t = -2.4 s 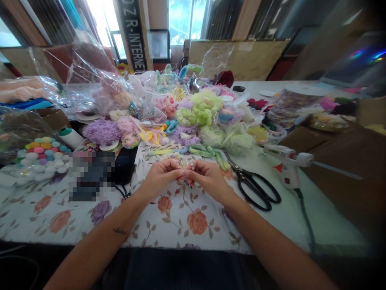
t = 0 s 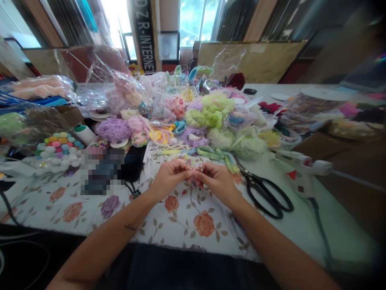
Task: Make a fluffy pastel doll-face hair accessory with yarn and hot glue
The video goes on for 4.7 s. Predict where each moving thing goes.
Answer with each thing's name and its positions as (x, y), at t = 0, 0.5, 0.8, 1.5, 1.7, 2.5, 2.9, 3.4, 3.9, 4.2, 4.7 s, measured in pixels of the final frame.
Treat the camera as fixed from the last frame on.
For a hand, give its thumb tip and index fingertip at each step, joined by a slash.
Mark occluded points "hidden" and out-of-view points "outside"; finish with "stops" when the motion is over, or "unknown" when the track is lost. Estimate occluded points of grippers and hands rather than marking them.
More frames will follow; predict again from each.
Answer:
small pale ribbon bow: (192, 171) (192, 167) (196, 166) (192, 167) (193, 167) (193, 171) (192, 171) (194, 172) (192, 175) (195, 170) (220, 172)
left hand: (195, 171)/(191, 174) (189, 164)/(190, 161) (190, 173)/(196, 171) (189, 162)/(190, 165) (191, 166)/(191, 166) (194, 172)/(191, 172) (194, 171)/(191, 169) (193, 171)/(191, 170) (193, 177)/(193, 177) (193, 171)/(190, 161) (173, 158)/(170, 153)
right hand: (192, 171)/(198, 178) (195, 167)/(198, 171) (193, 169)/(195, 170) (192, 167)/(191, 164) (193, 167)/(194, 169) (192, 171)/(196, 175) (192, 170)/(196, 174) (194, 169)/(196, 171) (192, 174)/(195, 176) (197, 169)/(200, 170) (218, 169)/(220, 171)

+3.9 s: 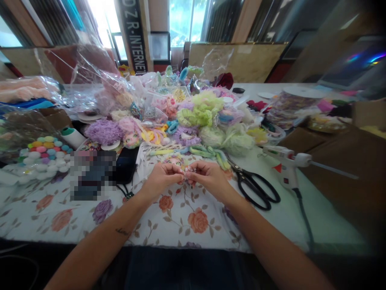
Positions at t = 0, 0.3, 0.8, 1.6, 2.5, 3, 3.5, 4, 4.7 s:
fluffy pastel green doll-face accessory: hidden hidden (174, 165) (176, 168) (184, 164) (189, 167) (188, 169) (188, 172) (184, 166)
small pale ribbon bow: (184, 173) (187, 169) (211, 169) hidden hidden hidden hidden hidden hidden
left hand: (186, 176)/(185, 175) (185, 169)/(182, 159) (165, 158)/(163, 153) (180, 162)/(172, 152) (184, 176)/(180, 148) (185, 176)/(190, 169) (184, 179)/(191, 171) (186, 182)/(192, 169) (177, 175)/(186, 166)
right hand: (184, 173)/(188, 174) (188, 167)/(192, 168) (209, 167)/(212, 168) (222, 166)/(222, 163) (187, 174)/(191, 153) (192, 174)/(193, 152) (191, 178)/(190, 155) (191, 176)/(190, 156) (187, 184)/(180, 171)

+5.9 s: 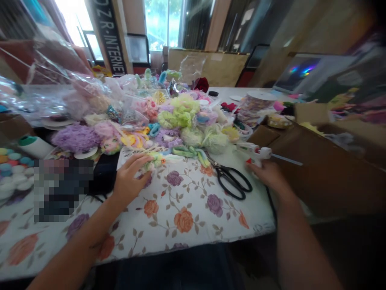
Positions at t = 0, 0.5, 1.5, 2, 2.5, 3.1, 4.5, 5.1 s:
fluffy pastel green doll-face accessory: (154, 160) (153, 160) (154, 160) (154, 159) (153, 159) (155, 159) (146, 153) (144, 154)
white hot glue gun: (256, 155) (198, 181) (181, 179) (182, 179) (183, 182) (184, 181) (269, 163) (260, 156)
left hand: (150, 167)/(152, 159) (148, 166)/(152, 158) (146, 167)/(154, 160) (147, 167)/(155, 159) (146, 167)/(154, 158) (145, 167)/(154, 159) (143, 162)/(145, 152) (143, 160)/(143, 151)
right hand: (249, 163)/(257, 170) (195, 198)/(193, 197) (176, 190)/(180, 201) (176, 190)/(180, 207) (178, 195)/(177, 197) (177, 192)/(181, 207) (251, 169)/(248, 171) (254, 171)/(261, 178)

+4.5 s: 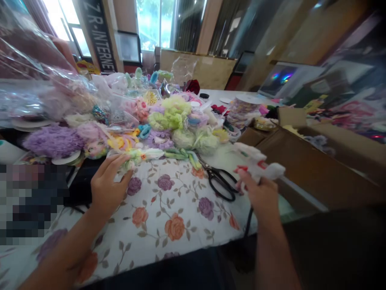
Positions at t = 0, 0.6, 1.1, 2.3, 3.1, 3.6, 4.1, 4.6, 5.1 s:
fluffy pastel green doll-face accessory: (134, 158) (131, 158) (133, 158) (135, 160) (135, 162) (143, 176) stops
white hot glue gun: (256, 165) (247, 158) (241, 159) stops
small pale ribbon bow: hidden hidden hidden (176, 171) (175, 168) (157, 162) (148, 168) stops
left hand: (130, 167)/(132, 156) (131, 165)/(130, 155) (132, 166)/(130, 157) (134, 167)/(132, 157) (138, 169)/(134, 158) (146, 182)/(147, 169) stops
right hand: (240, 171)/(237, 172) (242, 172)/(249, 178) (189, 170)/(186, 169) (178, 169)/(174, 160) (175, 163)/(176, 162) (161, 162)/(159, 163) (149, 167)/(151, 167) stops

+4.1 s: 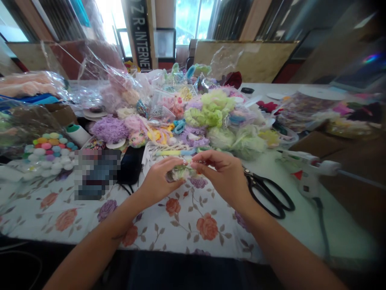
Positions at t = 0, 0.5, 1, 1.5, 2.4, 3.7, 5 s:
left hand: (185, 178)/(185, 163) (184, 177)/(186, 163) (184, 177)/(186, 163) (184, 176)/(186, 161) (186, 176)/(185, 159) (186, 180)/(184, 159) (185, 180)/(180, 157)
right hand: (191, 163)/(193, 163) (191, 162)/(192, 162) (191, 162)/(192, 164) (192, 163)/(191, 167) (195, 166)/(191, 153) (189, 160)/(187, 159) (188, 163)/(187, 165)

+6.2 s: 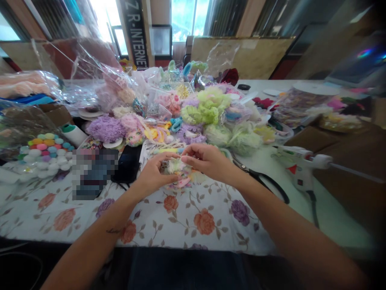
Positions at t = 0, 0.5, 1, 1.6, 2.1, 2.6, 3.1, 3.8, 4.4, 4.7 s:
right hand: (181, 158)/(185, 161) (181, 158)/(183, 161) (181, 159)/(182, 163) (182, 159)/(183, 163) (186, 156)/(188, 157) (184, 159)/(186, 163) (184, 161)/(186, 164) (189, 159)/(192, 163) (190, 157)/(193, 161) (186, 156)/(193, 164)

